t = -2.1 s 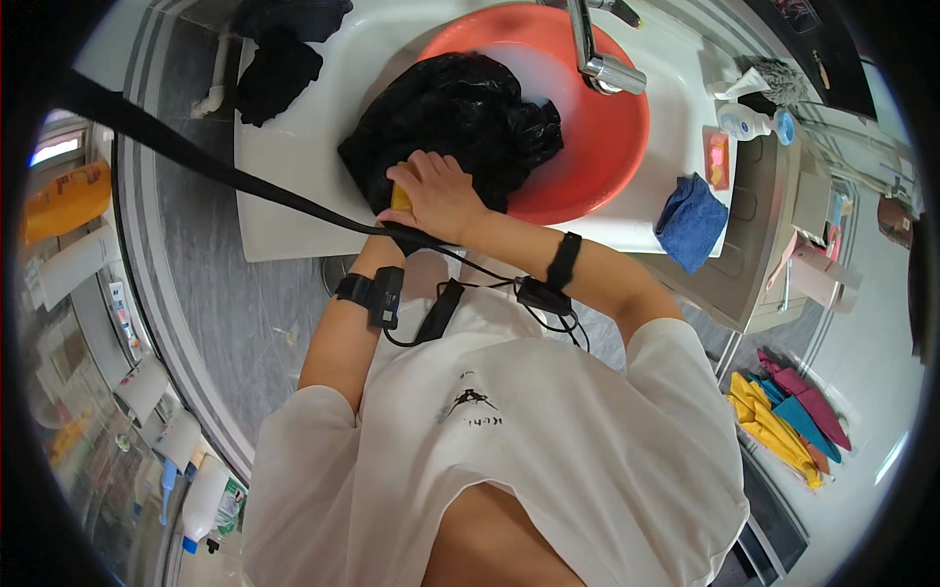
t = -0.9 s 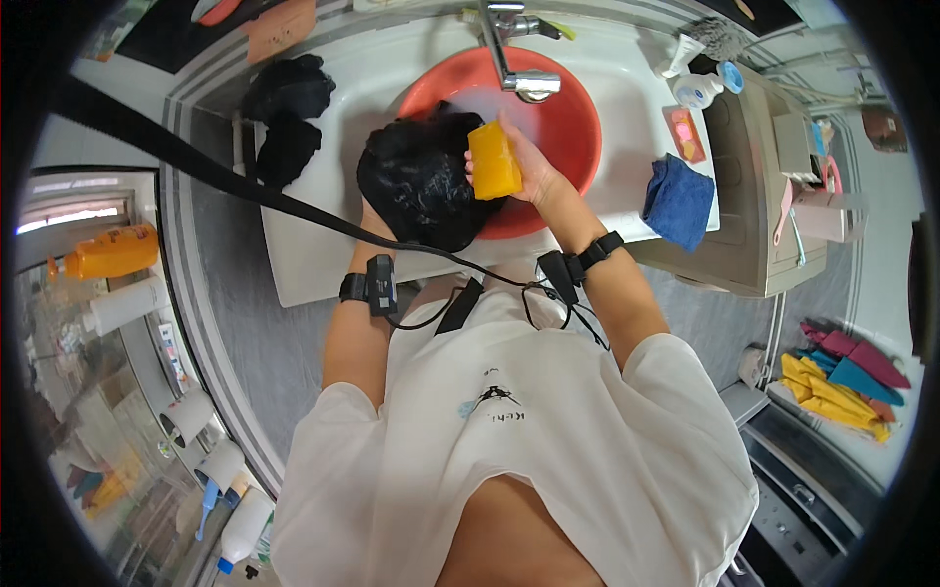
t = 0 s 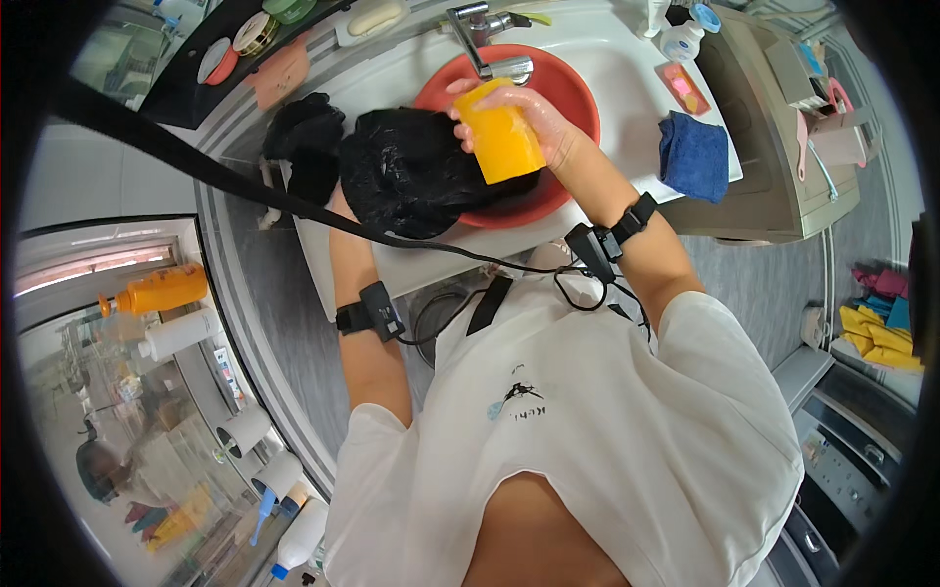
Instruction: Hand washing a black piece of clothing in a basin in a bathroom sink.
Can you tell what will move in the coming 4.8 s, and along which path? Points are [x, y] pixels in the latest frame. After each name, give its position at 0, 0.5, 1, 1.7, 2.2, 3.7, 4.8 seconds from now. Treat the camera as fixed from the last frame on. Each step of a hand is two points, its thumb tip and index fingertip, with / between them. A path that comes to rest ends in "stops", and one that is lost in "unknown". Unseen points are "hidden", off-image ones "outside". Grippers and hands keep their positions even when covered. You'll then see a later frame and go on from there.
wet black garment: [411, 170] [442, 165] [451, 172] [433, 164] [441, 116] [484, 185] [450, 143]
yellow soap bar: [501, 132] [520, 168] [530, 162] [487, 138] [522, 152] [462, 143] [523, 163]
left hand: [362, 172]/[361, 166] [442, 185]/[419, 152] [427, 191]/[422, 169] [383, 145]/[396, 136] [393, 64]/[415, 56] [451, 134]/[465, 126] [448, 143]/[478, 160]
right hand: [486, 105]/[457, 93] [510, 135]/[506, 143] [509, 131]/[511, 136] [452, 114]/[478, 99] [505, 121]/[509, 124] [440, 152]/[457, 125] [505, 144]/[497, 148]

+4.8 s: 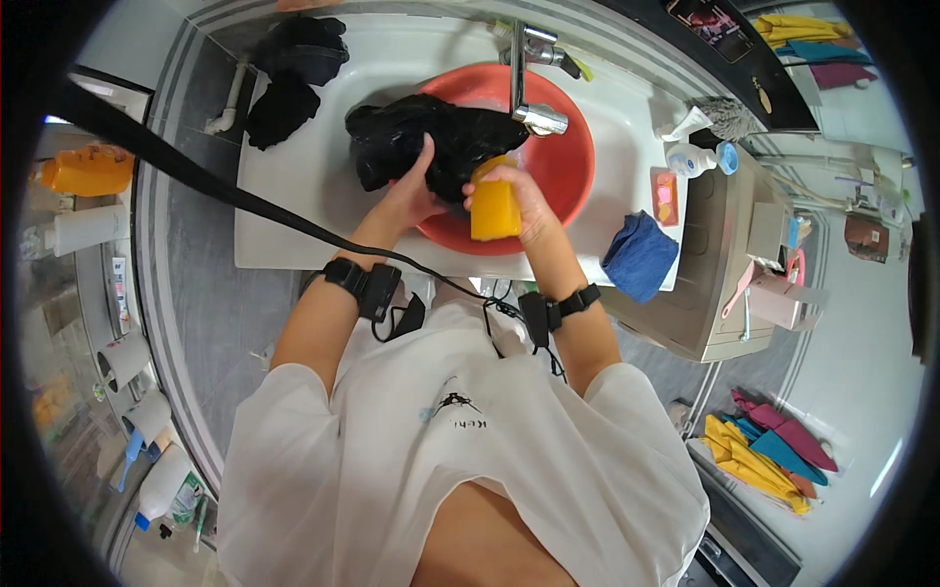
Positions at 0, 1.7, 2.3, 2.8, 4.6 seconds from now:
wet black garment: [433, 141] [416, 143] [407, 147] [398, 140] [427, 146]
yellow soap bar: [495, 201] [489, 185] [458, 206] [463, 167] [467, 188]
left hand: [434, 143]/[449, 168] [442, 169]/[454, 148] [403, 145]/[430, 138] [411, 133]/[449, 128] [415, 152]/[436, 143]
right hand: [489, 175]/[478, 173] [487, 135]/[489, 143] [441, 189]/[446, 163] [414, 151]/[446, 133] [431, 181]/[444, 150]

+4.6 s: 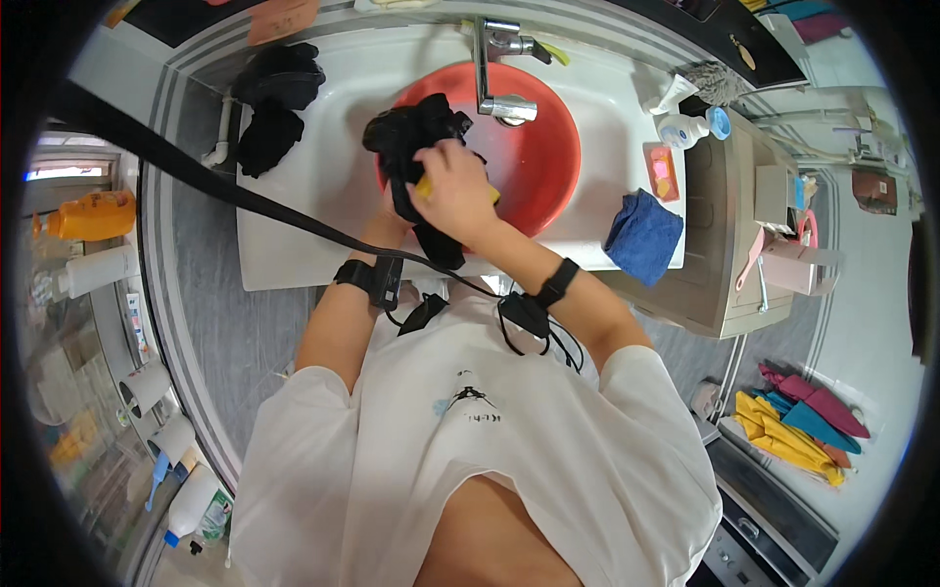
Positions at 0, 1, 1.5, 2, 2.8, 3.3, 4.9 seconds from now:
wet black garment: [413, 153] [419, 186] [424, 183] [415, 164] [396, 138] [391, 129] [430, 153]
yellow soap bar: [452, 188] [474, 164] [477, 182] [477, 194] [503, 221] [459, 180] [667, 172]
left hand: [401, 160]/[421, 149] [420, 149]/[433, 136] [402, 153]/[429, 151] [359, 130]/[368, 134] [352, 133]/[385, 116] [374, 155]/[399, 141] [404, 153]/[427, 144]
right hand: [416, 186]/[424, 155] [405, 145]/[434, 125] [446, 129]/[451, 133] [465, 160]/[458, 140] [465, 198]/[465, 174] [371, 179]/[396, 146] [493, 140]/[471, 155]

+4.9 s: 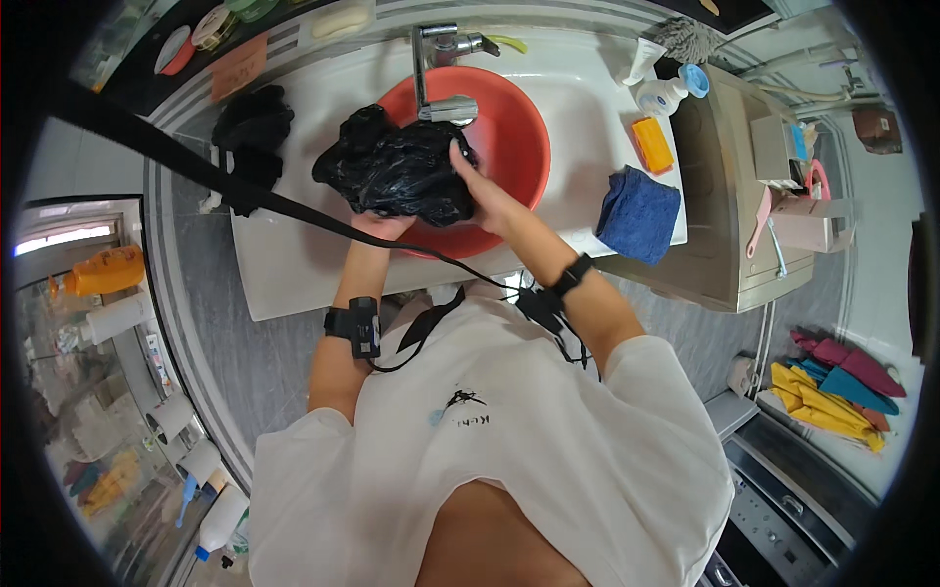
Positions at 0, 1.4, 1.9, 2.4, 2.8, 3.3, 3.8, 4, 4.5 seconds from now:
wet black garment: [399, 167] [359, 179] [374, 171] [370, 176] [381, 168] [356, 176] [363, 170] [368, 171] [400, 170]
left hand: [372, 171]/[397, 159] [387, 162]/[409, 152] [405, 179]/[406, 167] [395, 189]/[394, 175] [375, 157]/[395, 153] [386, 157]/[407, 156] [391, 148]/[421, 149] [405, 154]/[434, 156] [370, 147]/[411, 142]
right hand: [456, 143]/[443, 162] [372, 186]/[375, 177] [362, 206]/[360, 195] [350, 227]/[353, 219] [348, 229]/[341, 222] [367, 201]/[368, 194] [383, 160]/[388, 159] [374, 183]/[386, 180] [416, 164]/[436, 141]

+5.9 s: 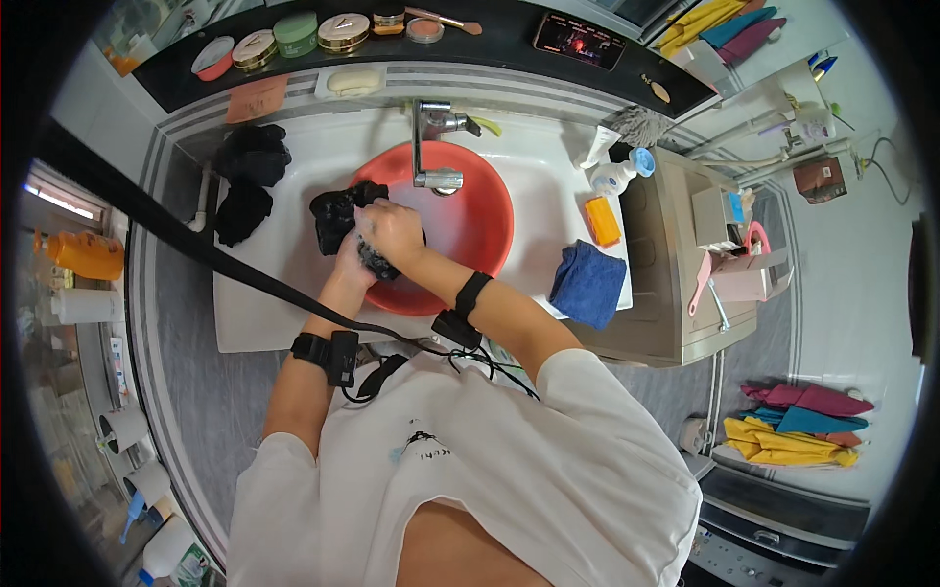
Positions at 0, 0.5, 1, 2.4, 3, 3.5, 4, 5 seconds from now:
wet black garment: [352, 223] [358, 224] [355, 225] [366, 240] [354, 230] [353, 227] [366, 202] [349, 210]
left hand: [356, 220]/[376, 215] [371, 221]/[383, 218] [367, 218]/[385, 216] [375, 220]/[388, 219] [365, 222]/[379, 221] [358, 229]/[374, 226] [399, 252]/[384, 226] [340, 217]/[354, 215]
right hand: [356, 217]/[369, 225] [363, 214]/[378, 227] [359, 214]/[375, 227] [371, 213]/[381, 226] [345, 251]/[360, 263] [344, 251]/[358, 264] [393, 215]/[408, 195] [339, 229]/[357, 199]

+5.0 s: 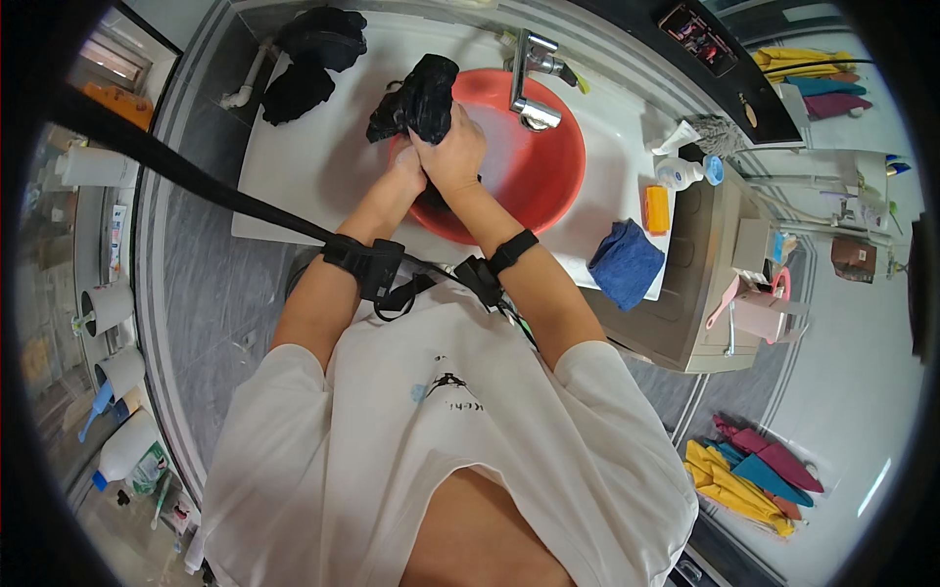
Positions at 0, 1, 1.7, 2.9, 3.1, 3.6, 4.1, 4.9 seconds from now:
wet black garment: [423, 114] [468, 145] [453, 156] [468, 163] [461, 163] [461, 162] [470, 158] [453, 158]
left hand: [409, 120]/[423, 122] [377, 114]/[385, 109] [437, 112]/[453, 106] [420, 124]/[439, 118] [423, 127]/[445, 123] [428, 125]/[448, 123] [427, 129]/[447, 126] [438, 127]/[459, 131]
right hand: [413, 128]/[442, 104] [520, 144]/[505, 125] [438, 103]/[479, 81] [419, 132]/[430, 133] [424, 126]/[431, 129] [420, 133]/[428, 130] [413, 139]/[422, 136] [465, 105]/[466, 122]

